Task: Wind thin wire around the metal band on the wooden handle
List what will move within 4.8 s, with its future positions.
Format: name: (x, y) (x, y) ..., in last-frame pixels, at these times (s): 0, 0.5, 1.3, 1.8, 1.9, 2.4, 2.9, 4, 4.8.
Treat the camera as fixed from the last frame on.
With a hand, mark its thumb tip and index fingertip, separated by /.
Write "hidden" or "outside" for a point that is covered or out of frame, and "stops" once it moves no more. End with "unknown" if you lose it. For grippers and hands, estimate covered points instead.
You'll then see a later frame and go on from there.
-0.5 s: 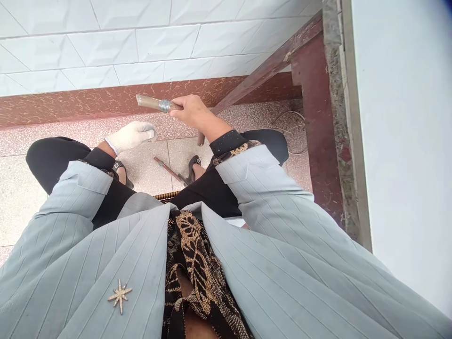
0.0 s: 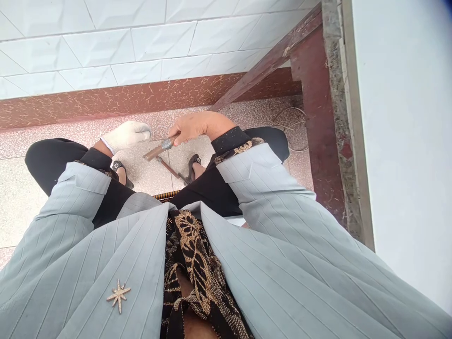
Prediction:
forked wooden handle with metal band: (171, 141) (164, 112) (168, 144) (171, 102) (172, 95) (169, 146) (169, 108) (172, 143) (175, 133)
small coil of thin wire: (146, 134) (148, 123) (144, 125) (151, 133) (153, 136) (154, 136) (149, 131) (153, 135) (154, 137)
slender rusty brown tool: (170, 169) (170, 167) (164, 163) (161, 162) (161, 161) (162, 153) (163, 153) hidden (162, 148)
left hand: (147, 136)/(145, 142) (151, 118)/(153, 129) (146, 127)/(147, 132) (155, 134)/(153, 141) (159, 138)/(156, 144) (155, 138)/(152, 144) (153, 132)/(151, 137) (155, 136)/(151, 142) (156, 140)/(152, 145)
right hand: (177, 144)/(175, 147) (162, 120)/(163, 121) (174, 147)/(172, 149) (167, 111)/(171, 112) (165, 104)/(172, 107) (177, 147)/(175, 150) (166, 121)/(169, 118) (174, 148)/(170, 147) (178, 137)/(179, 138)

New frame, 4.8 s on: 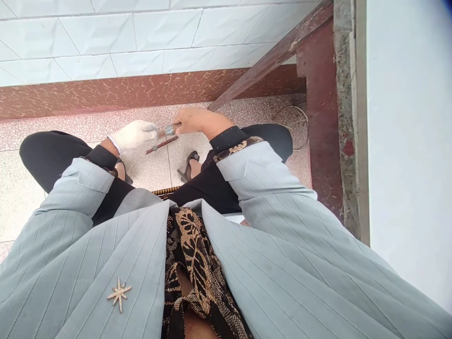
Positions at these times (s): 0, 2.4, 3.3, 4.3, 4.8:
forked wooden handle with metal band: (175, 128) (173, 136) (176, 130) (175, 136) (174, 139)
slender rusty brown tool: (162, 144) (133, 160) (140, 157) (142, 163) (132, 160)
left hand: (156, 135)/(151, 140) (155, 132)/(154, 136) (154, 132)/(151, 136) (153, 131)/(152, 137) (150, 127)/(149, 133)
right hand: (178, 133)/(179, 134) (175, 141)/(172, 143) (179, 135)/(176, 135) unknown

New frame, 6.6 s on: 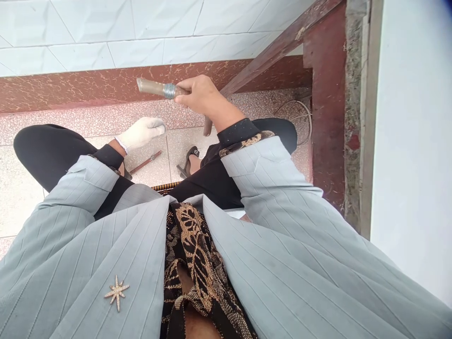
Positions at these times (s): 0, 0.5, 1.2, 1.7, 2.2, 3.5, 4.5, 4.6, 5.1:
forked wooden handle with metal band: (177, 92) (174, 136) (173, 87) (170, 137) (169, 113) (169, 97) (172, 119) (171, 110) (175, 116)
slender rusty brown tool: (145, 164) (145, 165) (148, 166) (147, 168) (150, 166) (154, 165) (162, 161) stops
left hand: (163, 131)/(159, 136) (156, 131)/(153, 135) (166, 124)/(160, 132) (157, 130)/(153, 134) (161, 120)/(157, 128) (160, 123)/(157, 131) (163, 130)/(153, 136) (163, 126)/(157, 133) (163, 135)/(158, 140)
right hand: (171, 101)/(172, 102) (180, 140)/(178, 141) (166, 101)/(163, 99) (175, 143)/(169, 144) (170, 125)/(164, 123) (167, 110)/(162, 106) (175, 129)/(166, 127) (170, 120)/(164, 116) (176, 123)/(177, 122)

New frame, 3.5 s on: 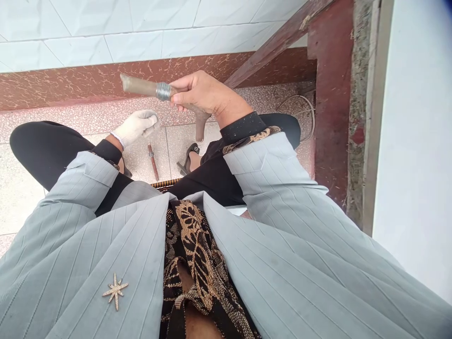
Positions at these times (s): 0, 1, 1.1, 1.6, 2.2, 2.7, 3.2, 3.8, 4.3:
forked wooden handle with metal band: (168, 92) (172, 115) (170, 106) (175, 112) (171, 107) (175, 125) (174, 112) (175, 86) (170, 123)
small coil of thin wire: (153, 122) (155, 123) (155, 124) (160, 129) (155, 127) (160, 134) (155, 128) (159, 125) (147, 114)
slender rusty brown tool: (153, 162) (161, 158) (162, 158) (163, 159) (166, 157) (163, 161) (165, 157) (168, 155) (162, 152)
left hand: (160, 119)/(156, 127) (162, 127)/(152, 133) (162, 123)/(157, 129) (162, 132)/(157, 137) (164, 122)/(160, 130) (161, 138)/(158, 143) (161, 122)/(158, 131) (166, 126)/(159, 134) (149, 114)/(148, 121)
right hand: (166, 105)/(161, 101) (175, 125)/(165, 124) (170, 116)/(163, 112) (176, 119)/(177, 118) (173, 117)/(164, 116) (179, 130)/(179, 131) (170, 121)/(169, 121) (161, 92)/(169, 97) (163, 125)/(165, 127)

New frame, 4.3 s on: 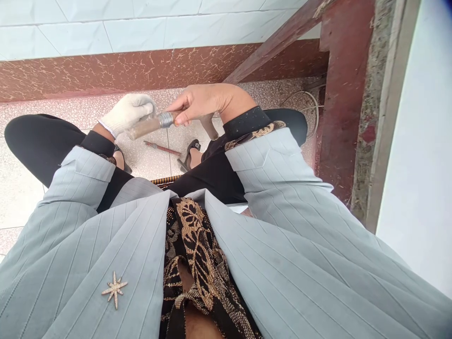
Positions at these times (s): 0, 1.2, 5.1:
forked wooden handle with metal band: (172, 118) (176, 87) (180, 86)
small coil of thin wire: (148, 107) (150, 102) (161, 117)
slender rusty brown tool: (162, 148) (163, 138) (146, 140)
left hand: (150, 108)/(149, 115) (154, 106)/(157, 113) (165, 120)/(160, 128)
right hand: (165, 119)/(167, 121) (171, 102)/(165, 100) (169, 96)/(175, 97)

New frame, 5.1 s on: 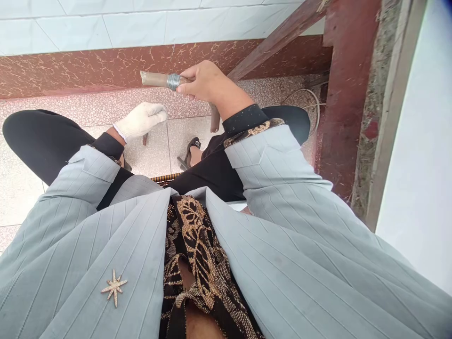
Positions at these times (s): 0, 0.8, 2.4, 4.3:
forked wooden handle with metal band: (180, 83) (180, 113) (181, 64) (177, 122)
slender rusty brown tool: (145, 137) (147, 138) (136, 127) (133, 136)
left hand: (165, 117)/(160, 126) (164, 113)/(160, 122) (166, 114)/(160, 125) (160, 111)/(150, 119)
right hand: (169, 93)/(175, 93) (177, 126)/(177, 123) (169, 69)/(178, 78) (170, 118)/(174, 118)

